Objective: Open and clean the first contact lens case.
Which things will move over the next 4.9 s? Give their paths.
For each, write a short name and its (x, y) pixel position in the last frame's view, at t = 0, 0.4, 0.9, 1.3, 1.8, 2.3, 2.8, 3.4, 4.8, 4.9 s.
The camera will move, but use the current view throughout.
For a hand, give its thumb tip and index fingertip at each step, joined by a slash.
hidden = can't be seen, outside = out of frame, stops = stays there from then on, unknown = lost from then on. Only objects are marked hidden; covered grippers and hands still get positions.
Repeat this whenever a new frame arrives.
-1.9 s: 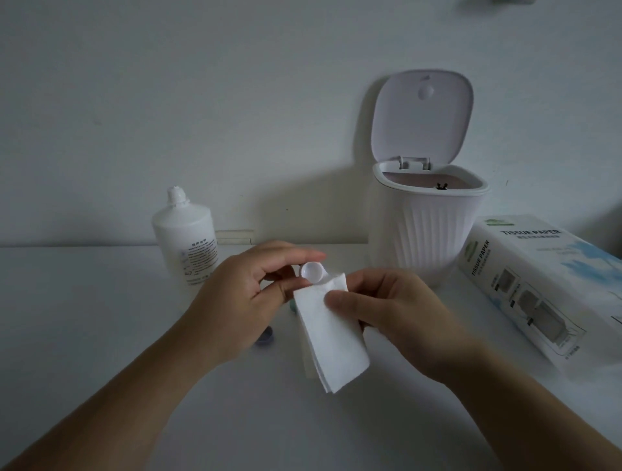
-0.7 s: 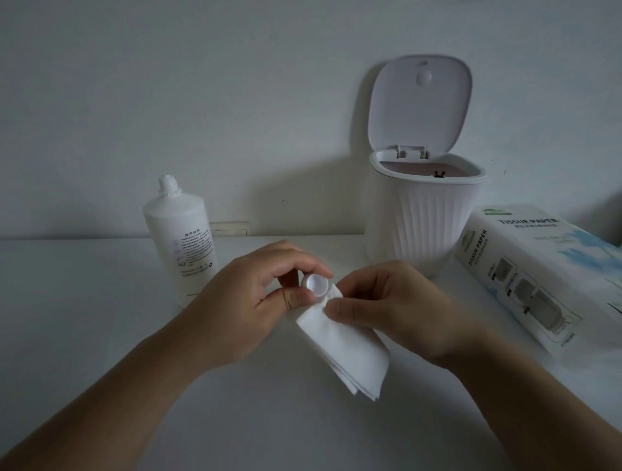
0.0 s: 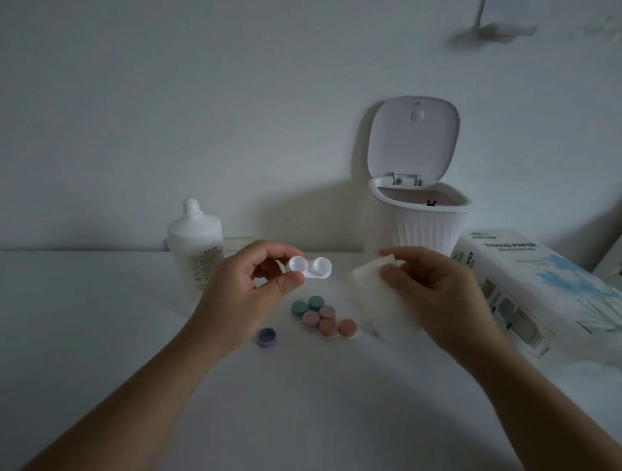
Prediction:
white contact lens case base: (310, 267) (320, 281) (325, 283) (326, 287) (332, 291) (330, 295) (332, 292) (327, 299) (322, 310) (322, 310)
folded white tissue: (384, 297) (457, 355) (474, 332) stops
white lens solution bottle: (198, 254) (198, 254) (198, 254) (198, 254) (198, 254) (204, 263) (247, 260) (257, 278) (253, 273) (254, 273)
left hand: (304, 274)/(303, 262) (319, 282)/(314, 270) (317, 286)/(317, 270) (318, 291)/(319, 276) (241, 249)/(241, 241) (224, 281)/(196, 245) (255, 294)/(238, 241) (246, 301)/(247, 251) (230, 286)/(243, 245) (229, 287)/(244, 244)
right hand: (386, 268)/(380, 256) (435, 316)/(429, 305) (351, 287)/(341, 264) (337, 298)/(330, 284) (338, 301)/(337, 290) (337, 303)/(326, 292) (338, 303)/(330, 288) (339, 311)/(328, 295) (331, 319)/(326, 310) (331, 318)/(324, 309)

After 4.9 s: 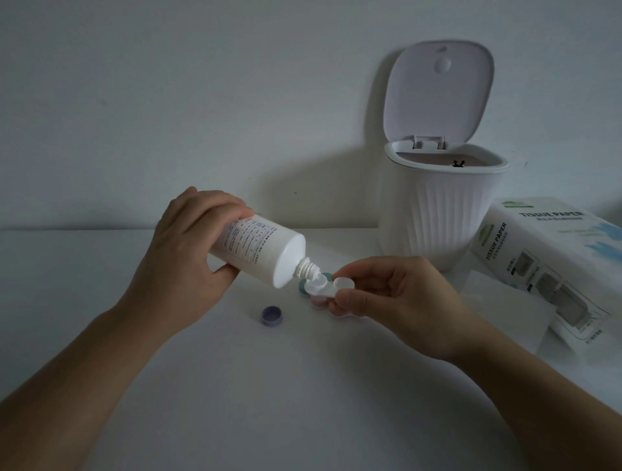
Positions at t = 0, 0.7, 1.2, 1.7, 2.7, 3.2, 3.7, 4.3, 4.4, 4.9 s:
white contact lens case base: (329, 286) (329, 288) (328, 289) (329, 287) (331, 281) (332, 281) (332, 283) (331, 322) (336, 339) (345, 365)
white lens solution bottle: (256, 247) (252, 242) (252, 243) (252, 241) (252, 243) (246, 243) (248, 246) (230, 230) (230, 227) (234, 230)
left hand: (231, 263)/(244, 216) (224, 258)/(242, 210) (221, 258)/(241, 212) (220, 255)/(241, 209) (241, 271)/(242, 216) (240, 272)/(237, 218) (237, 273)/(237, 220) (241, 263)/(219, 215) (243, 263)/(218, 214) (246, 269)/(224, 218)
right hand: (340, 295)/(332, 285) (340, 297)/(332, 286) (339, 299)/(331, 287) (340, 295)/(332, 287) (341, 292)/(332, 286) (343, 290)/(334, 286) (342, 292)/(334, 285) (344, 329)/(330, 308) (349, 344)/(337, 324) (358, 371)/(343, 330)

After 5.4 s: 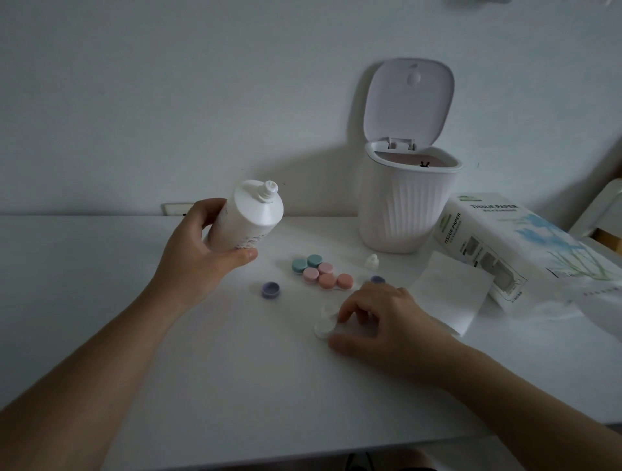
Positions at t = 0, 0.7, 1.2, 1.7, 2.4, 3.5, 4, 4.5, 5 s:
white contact lens case base: (328, 321) (319, 308) (330, 267) (328, 276) (323, 280) (323, 281) (323, 278) (325, 276) (331, 270)
white lens solution bottle: (243, 220) (249, 230) (258, 244) (263, 248) (263, 245) (264, 242) (263, 240) (260, 236) (252, 225)
left hand: (252, 252)/(234, 207) (253, 263)/(243, 214) (249, 268)/(250, 220) (249, 263)/(257, 222) (242, 255)/(255, 219) (230, 246)/(254, 214) (233, 245)/(253, 214) (239, 250)/(249, 212) (250, 257)/(244, 209)
right hand: (332, 341)/(338, 321) (324, 319)/(324, 309) (330, 279)/(330, 268) (332, 284)/(331, 276) (330, 286)/(325, 278) (329, 287)/(326, 279) (329, 285)/(326, 277) (330, 282)/(329, 275) (333, 279)/(333, 272)

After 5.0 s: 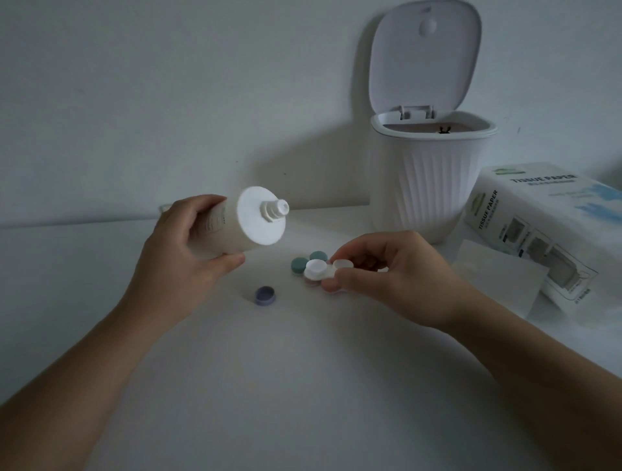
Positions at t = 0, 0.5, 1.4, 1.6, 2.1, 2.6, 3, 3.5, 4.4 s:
white contact lens case base: (329, 270) (331, 267) (335, 258) (328, 267) (316, 283) (305, 276) (305, 278) (309, 286) (315, 294)
white lens solution bottle: (236, 222) (212, 211) (207, 209) stops
purple lens case cap: hidden hidden hidden hidden hidden (387, 283) (389, 277) (346, 259) (329, 292)
left hand: (240, 259)/(226, 204) (232, 235)/(213, 205) (232, 231)/(203, 182) (291, 285)/(289, 253) (308, 299)/(306, 279) (295, 290)/(297, 274) (295, 290)/(297, 273) (301, 297)/(304, 278) (309, 308)/(311, 286)
right hand: (333, 281)/(332, 272) (335, 280)/(332, 269) (343, 264)/(337, 259) (334, 276)/(329, 262) (326, 293)/(317, 273) (376, 275)/(389, 263) (374, 284)/(380, 278) (348, 268)/(350, 255) (320, 313)/(328, 287)

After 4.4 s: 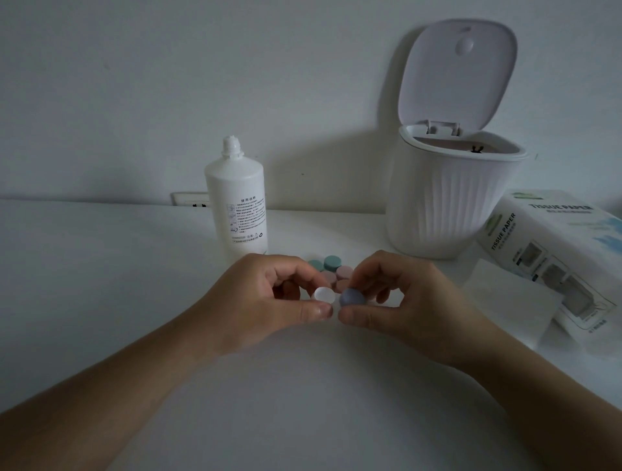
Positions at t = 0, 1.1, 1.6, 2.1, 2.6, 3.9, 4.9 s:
white contact lens case base: (337, 299) (339, 297) (336, 288) (335, 289) (336, 290) (345, 289) (336, 293)
purple lens case cap: (352, 299) (354, 298) (350, 289) (348, 289) (350, 289) (359, 287) (352, 292)
purple lens case cap: hidden hidden hidden hidden hidden (278, 294) (322, 285)
left hand: (331, 313)/(333, 291) (329, 310)/(332, 290) (330, 301)/(329, 280) (329, 298)/(330, 280) (330, 299)/(331, 281) (293, 306)/(293, 280) (328, 301)/(317, 277)
right hand: (342, 319)/(349, 294) (340, 324)/(345, 287) (347, 306)/(341, 270) (345, 300)/(338, 280) (342, 312)/(344, 269) (352, 296)/(346, 282) (345, 304)/(342, 286)

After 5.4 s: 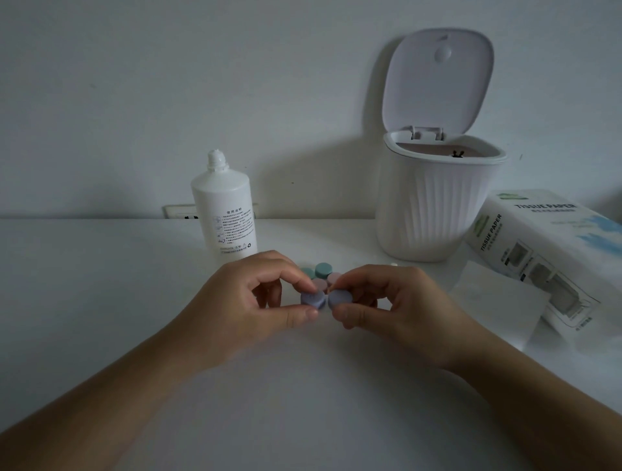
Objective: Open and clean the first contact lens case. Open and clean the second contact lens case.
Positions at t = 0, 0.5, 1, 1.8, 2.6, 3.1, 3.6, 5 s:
white contact lens case base: (327, 302) (326, 302) (327, 303) (325, 305) (324, 313) (252, 301) (147, 304) (151, 302)
purple lens case cap: (340, 299) (340, 299) (340, 300) (339, 302) (337, 309) (266, 297) (160, 296) (160, 292)
purple lens case cap: (313, 299) (313, 299) (314, 300) (311, 302) (311, 311) (236, 299) (126, 312) (140, 307)
coral pink contact lens case: hidden hidden hidden hidden hidden (348, 295) (346, 296) (338, 326)
left hand: (322, 317)/(316, 295) (320, 319)/(311, 288) (313, 310)/(320, 289) (323, 317)/(310, 310) (316, 325)/(315, 301) (247, 309)/(243, 297) (160, 303)/(140, 313) (337, 341)/(331, 321)
right hand: (334, 312)/(328, 292) (335, 312)/(329, 291) (334, 311)/(328, 291) (333, 317)/(326, 294) (333, 326)/(327, 308) (352, 289)/(361, 279) (349, 300)/(356, 295) (340, 334)/(353, 320)

